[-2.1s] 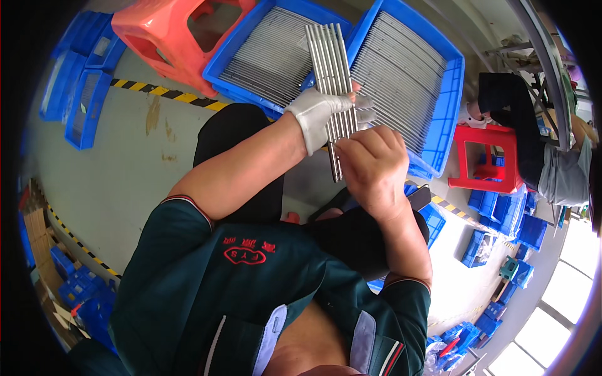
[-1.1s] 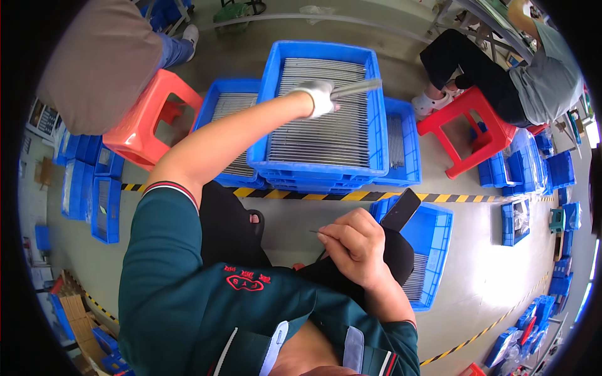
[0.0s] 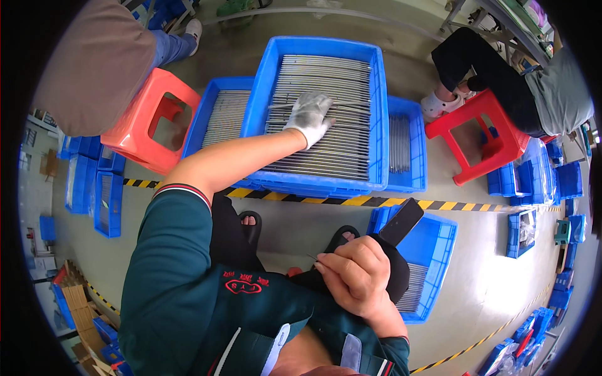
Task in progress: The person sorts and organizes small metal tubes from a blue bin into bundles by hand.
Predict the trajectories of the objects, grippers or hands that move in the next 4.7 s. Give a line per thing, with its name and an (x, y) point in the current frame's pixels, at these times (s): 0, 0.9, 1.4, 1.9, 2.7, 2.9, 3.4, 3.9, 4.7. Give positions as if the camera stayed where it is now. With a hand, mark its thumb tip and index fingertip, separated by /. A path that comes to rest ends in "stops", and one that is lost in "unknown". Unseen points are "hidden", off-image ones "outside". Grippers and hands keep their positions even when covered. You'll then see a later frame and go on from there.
left hand: (333, 116)/(328, 94) (342, 140)/(340, 113) (350, 108)/(348, 93) (207, 112)/(208, 100) (231, 173)/(232, 171) (237, 171)/(230, 171) (237, 168)/(229, 169) (239, 170)/(229, 173) (239, 182)/(236, 176)
right hand: (324, 265)/(325, 255) (323, 254)/(323, 248) (315, 229)/(315, 226) (320, 226)/(320, 222) unknown

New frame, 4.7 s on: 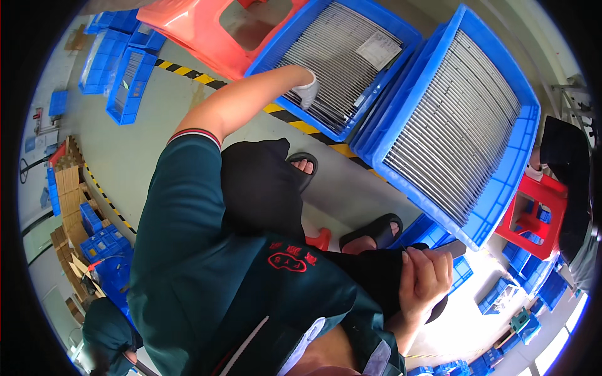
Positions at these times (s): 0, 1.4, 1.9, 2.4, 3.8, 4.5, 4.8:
bundle of metal tubes: (307, 103) (292, 36) (356, 218) (340, 266) (375, 260) (404, 250) (403, 244)
thin metal pin tool: hidden (401, 249) (385, 235) (364, 217) (448, 182) (460, 183) (455, 175)
left hand: (310, 114)/(305, 103) (304, 9)/(323, 17) (374, 208)/(396, 214) (355, 272)/(370, 261) (387, 278)/(406, 270) (414, 270)/(426, 265) (413, 263)/(426, 258)
right hand: (409, 255)/(414, 251) (408, 253)/(412, 254) (463, 218)/(458, 205) (379, 219)/(372, 210) (460, 190)/(457, 178) (468, 190)/(463, 182) (463, 182)/(462, 175)

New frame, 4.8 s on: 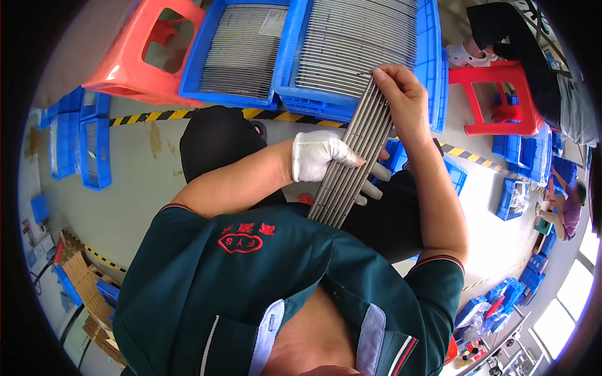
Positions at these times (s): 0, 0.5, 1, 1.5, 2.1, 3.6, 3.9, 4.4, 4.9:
bundle of metal tubes: (352, 153) (347, 149) (350, 145) (347, 143) (347, 144) (346, 141) (346, 141) (343, 126) (341, 114)
thin metal pin tool: (366, 73) (352, 70) (368, 62) hidden hidden hidden hidden (396, 68) (368, 92)
left hand: (365, 161)/(386, 159) (358, 155)/(380, 155) (362, 144)/(381, 146) (359, 143)/(379, 138) (360, 145)/(377, 141) (359, 137)/(375, 137) (359, 138)/(375, 138) (359, 124)/(372, 114) (354, 114)/(366, 103)
right hand: (375, 73)/(374, 71) (360, 67)/(359, 66) (376, 59)/(373, 57) (372, 64)/(371, 64) (372, 64)/(371, 62) (372, 65)/(370, 65) (371, 65)/(370, 65) (404, 68)/(402, 67) (378, 92)/(379, 89)

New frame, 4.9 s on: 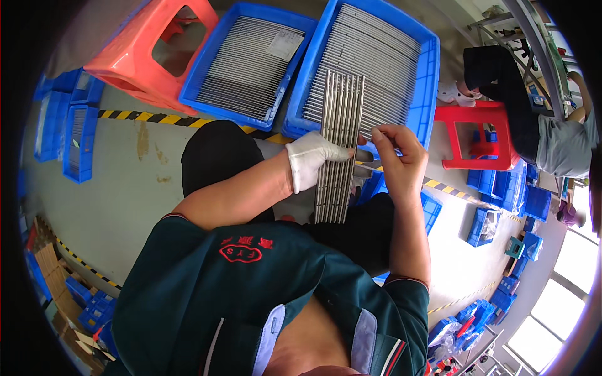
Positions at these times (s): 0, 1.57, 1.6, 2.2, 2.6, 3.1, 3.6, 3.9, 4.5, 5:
left hand: (353, 149)/(363, 139) (349, 156)/(353, 145) (350, 156)/(353, 145) (360, 151)/(363, 144) (356, 150)/(360, 142) (355, 148)/(360, 143) (356, 149)/(361, 143) (354, 148)/(360, 142) (354, 150)/(356, 147) (350, 150)/(354, 149)
right hand: (377, 133)/(378, 130) (358, 144)/(359, 139) (359, 144)/(359, 139) (365, 137)/(368, 137) (361, 134)/(365, 133) (358, 135)/(359, 132) (355, 134)/(358, 132) (354, 134)/(356, 131) (350, 134)/(354, 131) (350, 136)/(349, 134)

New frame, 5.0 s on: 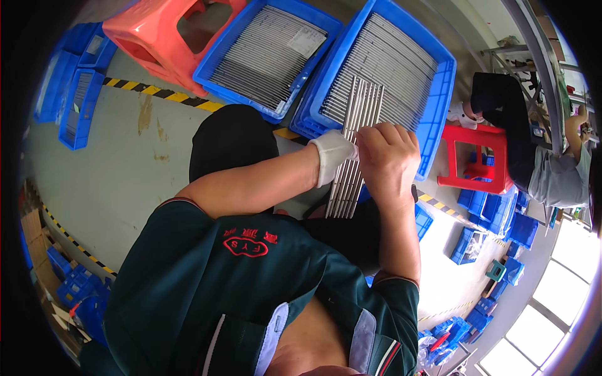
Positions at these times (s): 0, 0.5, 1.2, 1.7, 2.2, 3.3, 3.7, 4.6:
left hand: (359, 153)/(362, 153) (365, 157)/(372, 150) (362, 157)/(369, 150) (363, 155)/(370, 150) (361, 155)/(368, 149) (363, 150)/(370, 144) (362, 149)/(370, 142) (367, 129)/(378, 133)
right hand: (366, 140)/(365, 137) (365, 138)/(368, 135) (361, 137)/(363, 134) (364, 136)/(367, 133) (360, 138)/(364, 135) (357, 135)/(360, 134) (355, 131)/(359, 131) (387, 140)/(392, 140)

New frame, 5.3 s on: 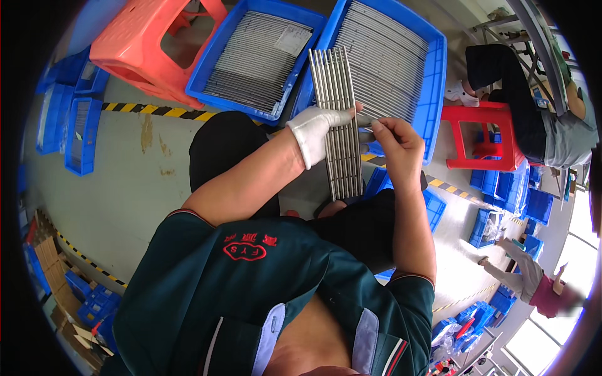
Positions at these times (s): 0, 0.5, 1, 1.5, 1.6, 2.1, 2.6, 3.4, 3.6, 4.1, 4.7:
thin metal pin tool: (366, 127) (367, 124) (364, 125) (360, 126) (359, 126) (356, 127) (352, 129) (350, 130) (349, 130) (339, 131) (336, 131)
right hand: (375, 125)/(377, 124) (375, 122)/(372, 121) (364, 131)/(364, 130) (366, 128)/(371, 127) (365, 127)/(370, 126) (362, 133)/(364, 131) (361, 132)/(364, 129) (353, 132)/(354, 130) (356, 133)/(360, 131) (352, 131)/(353, 131) (346, 134)/(352, 131)

